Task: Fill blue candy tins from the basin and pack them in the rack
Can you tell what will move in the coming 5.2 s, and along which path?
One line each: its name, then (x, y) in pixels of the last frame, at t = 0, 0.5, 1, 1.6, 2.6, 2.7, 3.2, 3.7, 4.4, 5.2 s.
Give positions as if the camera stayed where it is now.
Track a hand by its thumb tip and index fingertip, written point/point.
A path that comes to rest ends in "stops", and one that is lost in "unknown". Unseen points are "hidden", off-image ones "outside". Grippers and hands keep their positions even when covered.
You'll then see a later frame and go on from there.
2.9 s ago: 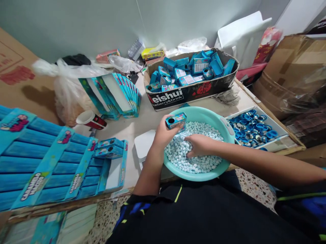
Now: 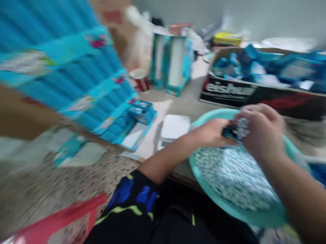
blue candy tin: (231, 133) (234, 130) (234, 133) (234, 130) (231, 121) (233, 119) (230, 116) (228, 118) (227, 120) (223, 105)
left hand: (241, 147)/(244, 140) (243, 142)/(243, 125) (243, 140)/(240, 131) (241, 139)/(243, 127) (238, 128)/(234, 115) (240, 127)/(234, 113) (238, 124)/(233, 111) (237, 125)/(233, 112) (236, 127)/(235, 114) (230, 106)/(222, 95)

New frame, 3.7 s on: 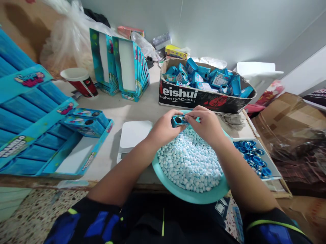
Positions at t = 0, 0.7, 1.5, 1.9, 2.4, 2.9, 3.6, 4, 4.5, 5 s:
blue candy tin: (179, 121) (179, 123) (173, 110) (176, 113) (181, 119) (182, 123) (184, 132) stops
left hand: (186, 126)/(183, 116) (187, 128)/(184, 117) (178, 111)/(171, 101) (181, 114)/(176, 104) (185, 124)/(182, 113) (183, 127)/(183, 117) (190, 138)/(187, 128) (189, 139)/(186, 131) (190, 139)/(190, 132) (190, 139)/(192, 130)
right hand: (186, 116)/(183, 121) (180, 120)/(177, 122) (180, 122)/(180, 127) (168, 156)/(168, 136) (174, 173)/(160, 147) (181, 160)/(175, 151) (179, 110)/(185, 109) (180, 113)/(186, 112) (190, 108)/(194, 115) (197, 103)/(200, 118)

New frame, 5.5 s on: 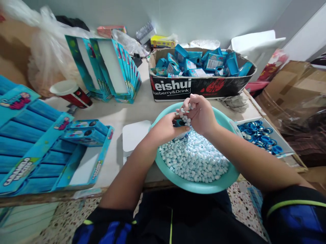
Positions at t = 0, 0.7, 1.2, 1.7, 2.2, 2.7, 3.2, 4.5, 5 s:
left hand: (191, 130)/(189, 120) (189, 127)/(185, 123) (192, 125)/(189, 109) (190, 125)/(184, 106) (181, 123)/(183, 107) (183, 130)/(183, 114) (183, 130)/(183, 116) stops
right hand: (190, 95)/(195, 108) (185, 98)/(187, 105) (180, 109)/(173, 103) (182, 100)/(172, 100) (181, 97)/(173, 103) (187, 115)/(193, 121) (187, 117)/(192, 122) (180, 118)/(177, 117) (194, 127)/(192, 126)

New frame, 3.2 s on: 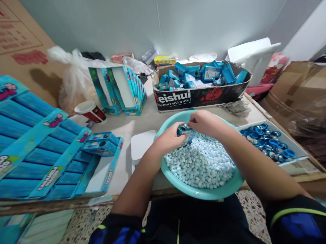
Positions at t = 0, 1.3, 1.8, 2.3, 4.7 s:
blue candy tin: (185, 134) (184, 135) (186, 133) (180, 127) (184, 131)
left hand: (186, 137)/(186, 124) (187, 137)/(184, 124) (186, 138)/(183, 123) (181, 131)/(179, 119) (190, 139)/(185, 121)
right hand: (189, 125)/(194, 129) (182, 126)/(179, 125) (197, 133)/(195, 132) (192, 133)/(193, 135) (184, 109)/(185, 112)

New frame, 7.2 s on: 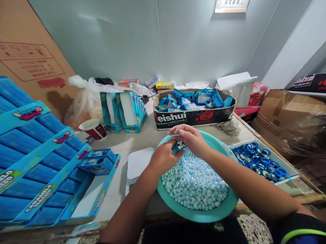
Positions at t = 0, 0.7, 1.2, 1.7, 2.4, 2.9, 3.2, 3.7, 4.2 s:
blue candy tin: (178, 146) (180, 143) (174, 140) (171, 142) (174, 139) (170, 131) (169, 135) (170, 132) (172, 133)
left hand: (184, 150)/(181, 142) (183, 147)/(181, 139) (179, 142)/(179, 135) (176, 143)/(177, 134) (176, 141)/(175, 132) (170, 140)/(172, 127) (174, 145)/(185, 138) (176, 142)/(185, 136) (177, 143)/(185, 137)
right hand: (178, 131)/(176, 134) (181, 127)/(181, 131) (178, 136)/(172, 132) (173, 143)/(167, 140) (174, 140)/(170, 134) (186, 121)/(179, 124) (181, 127)/(178, 134) (186, 126)/(180, 133) (185, 125)/(177, 132)

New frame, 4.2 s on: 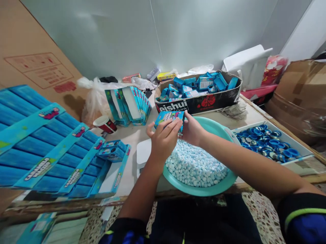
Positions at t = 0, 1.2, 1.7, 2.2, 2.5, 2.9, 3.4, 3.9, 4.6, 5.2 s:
blue candy tin: (170, 121) (166, 122) (144, 139) (143, 145) (143, 145) (143, 145) (142, 134) (152, 133) (154, 135) (146, 143)
left hand: (176, 130)/(183, 124) (166, 126)/(166, 117) (142, 139)/(135, 137) (136, 135)/(136, 139) (127, 131)/(130, 137) (125, 131)/(129, 136) (146, 139)/(139, 131) (156, 142)/(159, 137) (155, 143)/(160, 138) (148, 148)/(143, 140)
right hand: (183, 113)/(175, 120) (177, 117)/(174, 124) (179, 149)/(179, 143) (180, 149)/(180, 148) (181, 151)/(182, 151) (180, 152)/(182, 153) (177, 150)/(177, 149) stops

